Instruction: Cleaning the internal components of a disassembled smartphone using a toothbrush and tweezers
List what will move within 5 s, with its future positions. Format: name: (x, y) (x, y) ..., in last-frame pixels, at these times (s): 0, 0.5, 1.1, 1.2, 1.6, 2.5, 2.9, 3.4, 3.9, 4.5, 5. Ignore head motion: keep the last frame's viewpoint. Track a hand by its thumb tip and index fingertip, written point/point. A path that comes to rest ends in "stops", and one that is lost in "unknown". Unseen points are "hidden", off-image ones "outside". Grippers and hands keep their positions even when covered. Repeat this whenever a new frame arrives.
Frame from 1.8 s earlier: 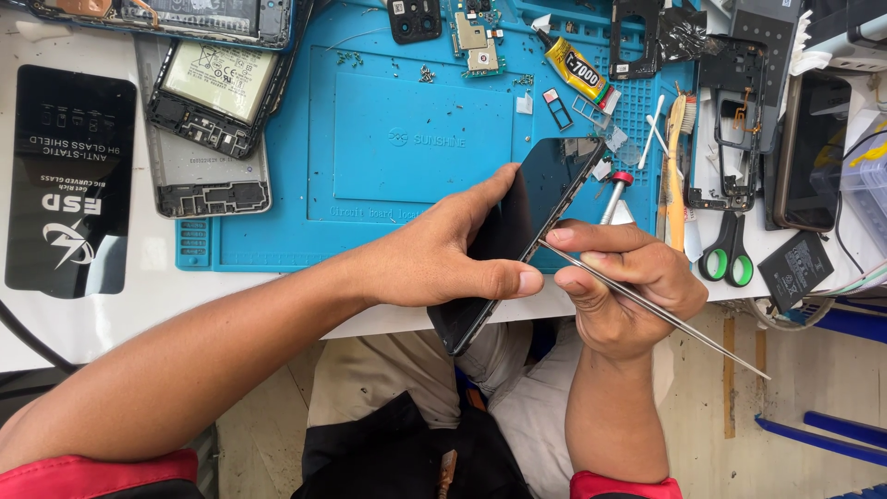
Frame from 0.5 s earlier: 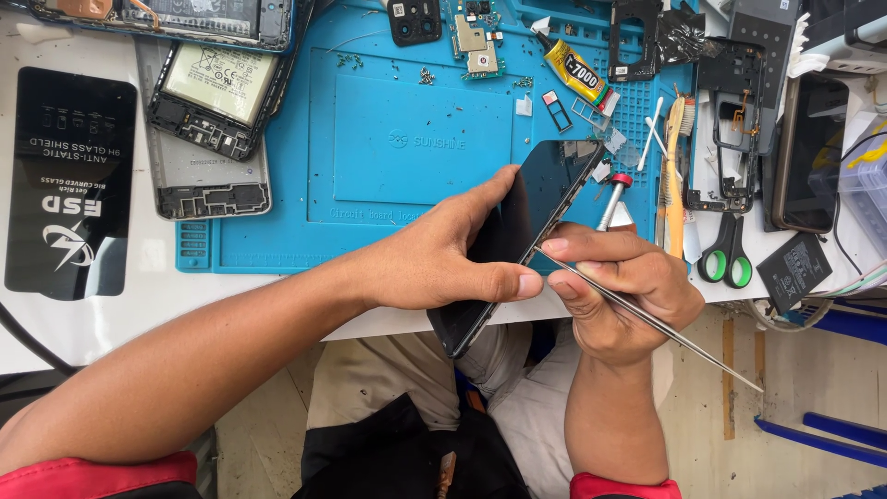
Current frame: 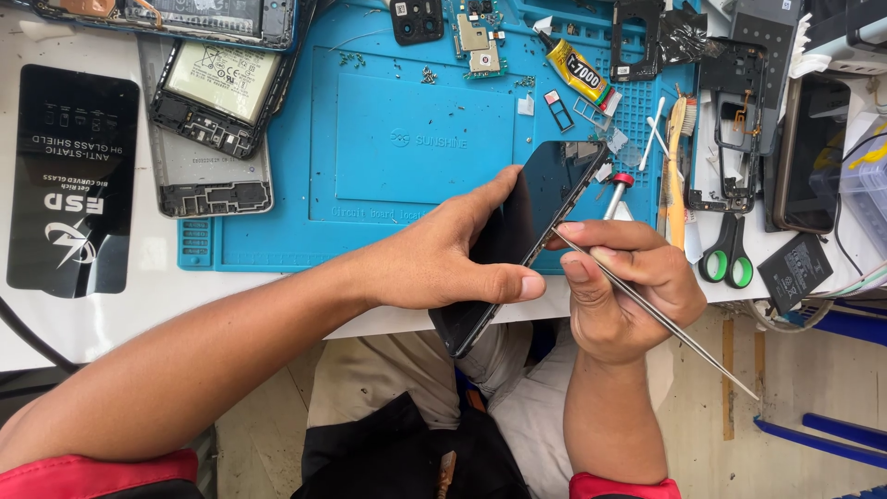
opened black smartphone: (521, 238) (521, 237) (518, 236) (518, 235) (520, 238) (527, 249) (520, 250) (518, 250) (481, 211) (523, 171) (483, 188)
metal tweezers: (656, 315) (651, 318) (647, 319) (647, 319) (650, 316) (692, 342) (681, 341) (673, 343) (798, 271) (644, 192) (673, 181)
silver screwdriver with red cap: (610, 212) (610, 212) (610, 212) (610, 212) (610, 212) (610, 212) (610, 212) (610, 212) (610, 212) (610, 212) (652, 218)
left hand: (535, 281)/(517, 167) (534, 276)/(520, 166) (536, 276)/(528, 167) (535, 274)/(532, 168) (534, 277)/(517, 166) (523, 288)/(535, 184) (529, 278)/(551, 193) (529, 278)/(562, 219) (495, 211)/(543, 176) (530, 134)/(565, 150) (481, 153)/(548, 144)
right hand: (570, 259)/(605, 261) (555, 274)/(594, 274) (560, 256)/(594, 266) (560, 255)/(594, 266) (567, 247)/(603, 265) (658, 293)/(691, 301) (626, 292)/(661, 290) (614, 285)/(650, 284) (758, 241)/(783, 230) (636, 225)/(646, 204) (683, 234)/(680, 225)

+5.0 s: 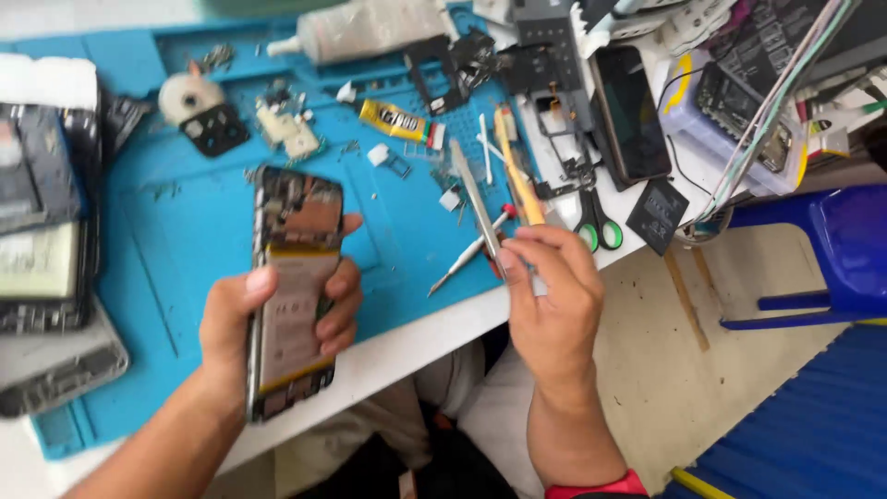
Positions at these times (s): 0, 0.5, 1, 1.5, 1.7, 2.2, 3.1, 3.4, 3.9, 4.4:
opened black smartphone: (295, 294) (303, 298) (342, 310) (339, 312) (340, 311) (346, 310) (349, 332) stops
metal tweezers: (480, 211) (297, 294) stops
silver screwdriver with red cap: (471, 251) (413, 284) stops
left hand: (265, 275)/(355, 221) (312, 318)/(354, 229) (356, 364)/(351, 232) (354, 381)/(352, 233) (354, 379)/(350, 234) (365, 376)/(352, 235) (344, 437)/(354, 248) (343, 438)/(357, 249) (339, 444)/(368, 269) (352, 435)/(371, 265)
right hand: (508, 250)/(506, 241) (402, 390)/(420, 404) (404, 376)/(420, 398) (408, 372)/(422, 393) (409, 372)/(423, 393) (406, 442)/(393, 439) (375, 353)/(400, 341) stops

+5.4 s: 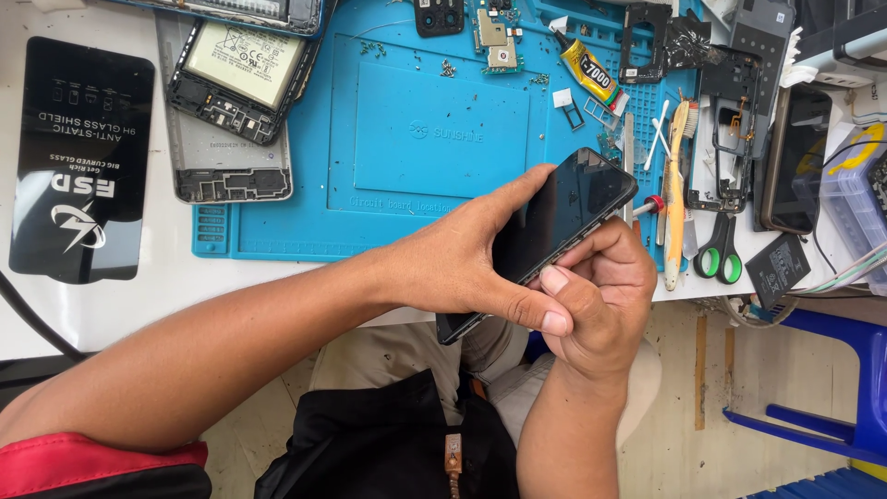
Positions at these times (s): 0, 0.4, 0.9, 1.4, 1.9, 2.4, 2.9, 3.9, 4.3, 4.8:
opened black smartphone: (541, 240) (542, 239) (539, 244) (538, 244) (537, 245) (540, 244) (505, 206) (463, 149) (462, 152) (453, 153)
left hand: (558, 321)/(567, 173) (561, 322)/(573, 175) (560, 325)/(590, 192) (559, 324)/(580, 184) (560, 327)/(581, 185) (566, 322)/(588, 206) (503, 229)/(594, 185) (451, 113)/(539, 115) (447, 103)/(538, 117) (435, 98)/(518, 120)
right hand: (554, 272)/(567, 269) (554, 274)/(566, 268) (553, 281)/(566, 274) (553, 276)/(564, 271) (553, 278)/(565, 273) (554, 276)/(564, 274) (543, 296)/(553, 295) (485, 287)/(498, 293) (485, 281)/(501, 289) (484, 280)/(498, 287)

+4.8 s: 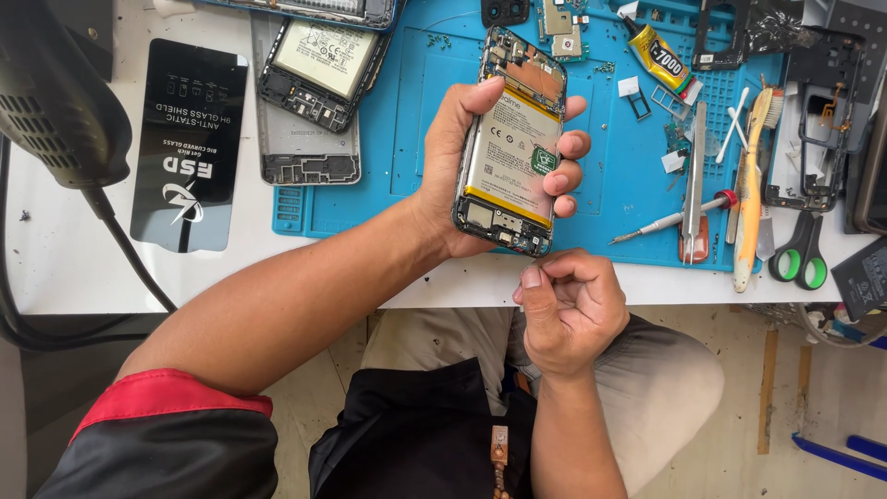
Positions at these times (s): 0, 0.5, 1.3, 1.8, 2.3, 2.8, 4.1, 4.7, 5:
opened black smartphone: (511, 141) (530, 127) (527, 140) (514, 141) (507, 135) (509, 136) (505, 136) (497, 131) (503, 136)
yellow toothbrush: (750, 190) (750, 190) (760, 185) (536, 312) (576, 313) (545, 280) (496, 285) (553, 296) (511, 289)
left hand: (497, 86)/(579, 108) (521, 94)/(598, 93) (528, 86)/(566, 110) (509, 86)/(559, 110) (506, 98)/(553, 107) (507, 109)/(565, 110) (498, 104)/(557, 101) (487, 84)/(539, 101) (491, 89)/(542, 106)
right hand: (535, 269)/(549, 277) (542, 272)/(557, 277) (753, 208)/(760, 198) (539, 339)/(536, 297) (582, 337)/(564, 306) (567, 313)/(537, 280) (504, 303)/(489, 281) (562, 315)/(529, 306) (517, 313)/(495, 298)

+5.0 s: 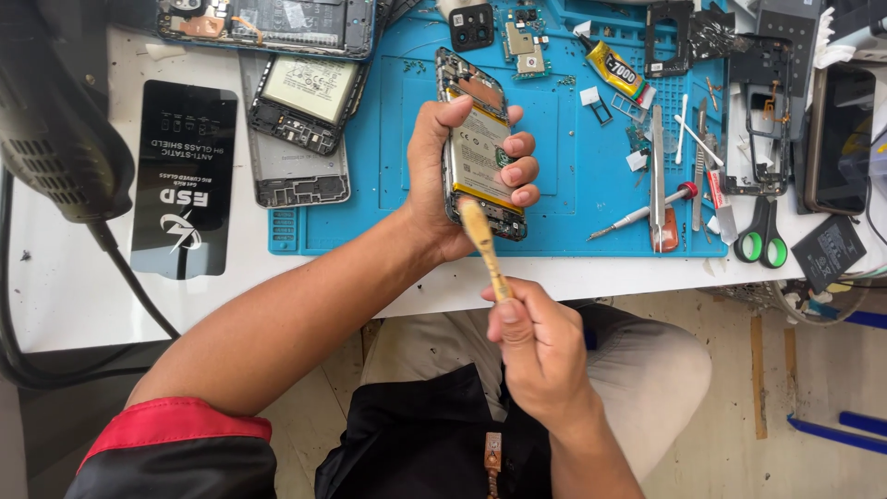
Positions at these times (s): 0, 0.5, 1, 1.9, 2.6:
opened black smartphone: (481, 146) (472, 131) (470, 130) (471, 130) (478, 132)
yellow toothbrush: (500, 284) (558, 281) (548, 290) (514, 297) (535, 290)
left hand: (466, 104)/(514, 116) (451, 87)/(515, 96) (447, 87)/(512, 96) (451, 90)/(517, 96) (458, 91)/(522, 94)
right hand: (508, 306)/(486, 296) (561, 297)/(533, 297) (552, 307)/(518, 312) (521, 315)/(485, 317) (540, 305)/(509, 302)

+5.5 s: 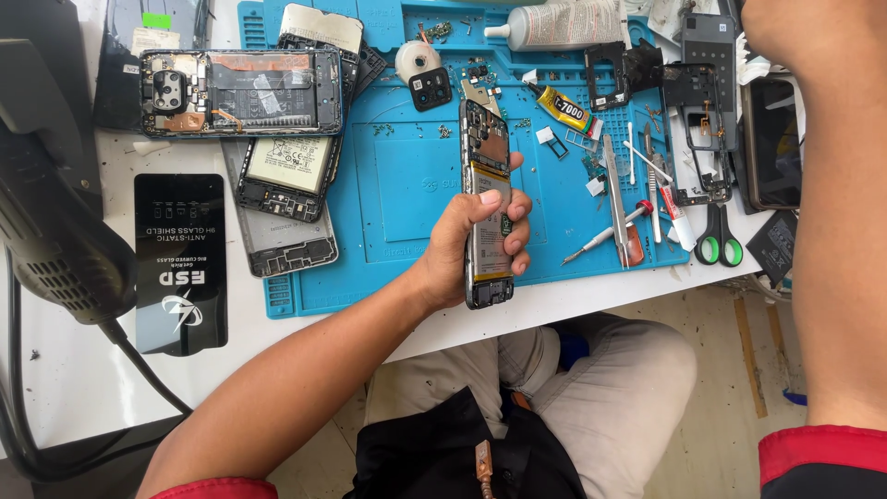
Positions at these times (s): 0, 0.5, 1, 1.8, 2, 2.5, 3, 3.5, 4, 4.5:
opened black smartphone: (488, 205) (487, 206) (489, 207) (464, 183) (464, 190) (464, 193) (467, 192) (468, 194) (466, 193) (473, 203)
yellow toothbrush: hidden hidden hidden (564, 327) (535, 344) (540, 351) (537, 347) (543, 344) (538, 343) (570, 342)
left hand: (494, 184)/(520, 198) (496, 187)/(521, 202) (496, 198)/(526, 162) (458, 170)/(498, 146) (457, 173)/(497, 146) (461, 179)/(496, 144) (464, 180)/(499, 143) (464, 180)/(502, 146) (467, 179)/(503, 147) (456, 166)/(520, 171)

